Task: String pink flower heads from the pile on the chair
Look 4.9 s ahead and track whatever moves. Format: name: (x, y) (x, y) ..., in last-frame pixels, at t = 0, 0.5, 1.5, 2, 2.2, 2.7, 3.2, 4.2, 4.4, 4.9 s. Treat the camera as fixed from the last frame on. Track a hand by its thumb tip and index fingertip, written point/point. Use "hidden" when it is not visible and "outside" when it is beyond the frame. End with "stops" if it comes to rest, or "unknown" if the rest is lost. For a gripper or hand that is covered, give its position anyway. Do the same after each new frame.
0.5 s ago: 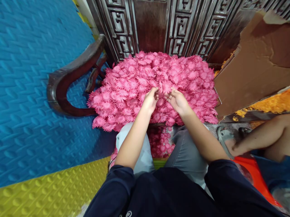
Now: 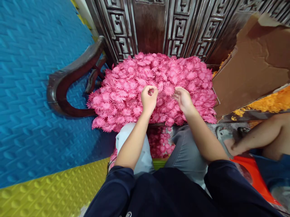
pink flower head stack: (159, 88) (163, 89) (163, 92) (162, 91) (163, 92) (163, 91) (165, 93) (162, 93) (164, 93) (164, 92)
left hand: (155, 89)/(156, 90) (157, 90)/(159, 90) (161, 91)/(161, 91) (162, 90)/(161, 92) (163, 90)/(162, 92) (164, 90)/(163, 90) (165, 93)/(165, 93) (162, 92)/(160, 93) (164, 92)/(161, 93) (164, 91)/(163, 91)

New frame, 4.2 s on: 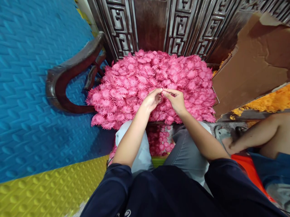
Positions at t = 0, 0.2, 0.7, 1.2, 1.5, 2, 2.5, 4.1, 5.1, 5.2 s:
pink flower head stack: (162, 91) (164, 90) (164, 90) (165, 90) (164, 89) (155, 84) (165, 89) stops
left hand: (163, 89)/(161, 91) (164, 90)/(161, 91) (164, 88)/(164, 89) (165, 89)/(164, 90) (164, 89)/(162, 89) (154, 83)/(153, 84) (162, 88)/(162, 89) (165, 90)/(164, 88) (164, 88)/(164, 88) (164, 88)/(164, 89)
right hand: (163, 93)/(162, 89) (163, 92)/(162, 89) (165, 91)/(164, 88) (168, 89)/(166, 89) (169, 88)/(167, 90) unknown

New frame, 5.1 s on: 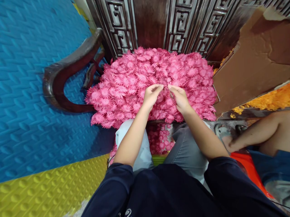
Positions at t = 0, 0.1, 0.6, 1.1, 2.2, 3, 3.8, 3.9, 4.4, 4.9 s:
left hand: (164, 86)/(164, 86) (164, 87)/(164, 87) (166, 87)/(164, 88) (165, 86)/(163, 88) (163, 87)/(162, 89) (158, 84)/(156, 84) (158, 87)/(156, 84) (161, 88)/(159, 86) (164, 88)/(161, 83) (163, 90)/(161, 83)
right hand: (168, 86)/(165, 89) (168, 86)/(165, 89) (168, 87)/(165, 90) (167, 86)/(164, 89) (163, 90)/(163, 89) (173, 85)/(170, 87) (170, 87)/(170, 85) (164, 91)/(163, 89) stops

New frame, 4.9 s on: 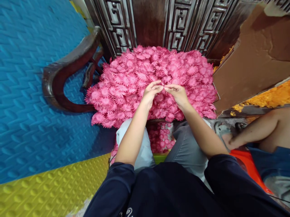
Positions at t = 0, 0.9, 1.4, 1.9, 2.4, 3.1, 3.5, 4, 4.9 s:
pink flower head stack: (164, 88) (164, 88) (165, 86) (153, 83) (163, 86) (166, 87) stops
pink flower head: hidden hidden hidden (181, 79) (176, 83) hidden hidden hidden hidden
left hand: (162, 88)/(161, 82) (164, 87)/(162, 81) (165, 86)/(163, 81) (154, 84)/(152, 76) (162, 86)/(160, 82) (165, 87)/(162, 83) (166, 87)/(162, 83) (162, 87)/(159, 82) (165, 85)/(160, 87)
right hand: (164, 89)/(165, 87) (164, 89)/(164, 87) (166, 87)/(165, 86) (184, 79)/(181, 80) (179, 80)/(179, 76) (165, 86)/(164, 86) (166, 85)/(166, 85) (165, 86)/(164, 85) (165, 88)/(164, 86)

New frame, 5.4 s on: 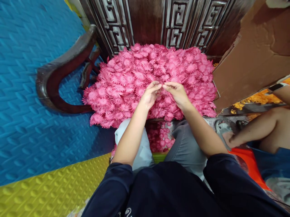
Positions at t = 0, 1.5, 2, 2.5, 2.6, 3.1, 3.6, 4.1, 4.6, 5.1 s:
left hand: (161, 86)/(158, 83) (162, 85)/(159, 82) (162, 85)/(163, 86) (161, 86)/(161, 87) (161, 85)/(161, 86) (161, 85)/(161, 87) (162, 88)/(163, 89) (161, 89)/(162, 89) (163, 86)/(162, 88) (163, 86)/(161, 86)

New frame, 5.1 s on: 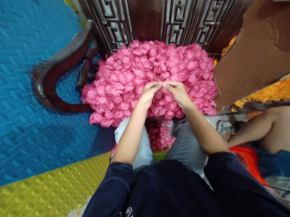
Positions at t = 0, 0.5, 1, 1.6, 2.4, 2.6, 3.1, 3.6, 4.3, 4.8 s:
pink flower head stack: (163, 84) (163, 83) (165, 83) (163, 83) (163, 84) (163, 84) (153, 81) (125, 77) (165, 84) (164, 85)
pink flower head: hidden hidden hidden hidden hidden hidden (161, 85) (172, 75) hidden hidden
left hand: (163, 84)/(162, 84) (162, 82)/(162, 85) (166, 84)/(163, 84) (161, 83)/(161, 85) (163, 84)/(164, 85) (162, 84)/(162, 86) (152, 76)/(149, 82) (123, 75)/(122, 75) (166, 82)/(163, 85) (166, 82)/(162, 86)
right hand: (162, 85)/(161, 82) (164, 83)/(161, 83) (164, 83)/(162, 83) (163, 83)/(162, 82) (163, 83)/(162, 86) (164, 85)/(163, 86) (162, 85)/(162, 87) (175, 79)/(175, 82) (165, 83)/(164, 85) (164, 85)/(164, 86)

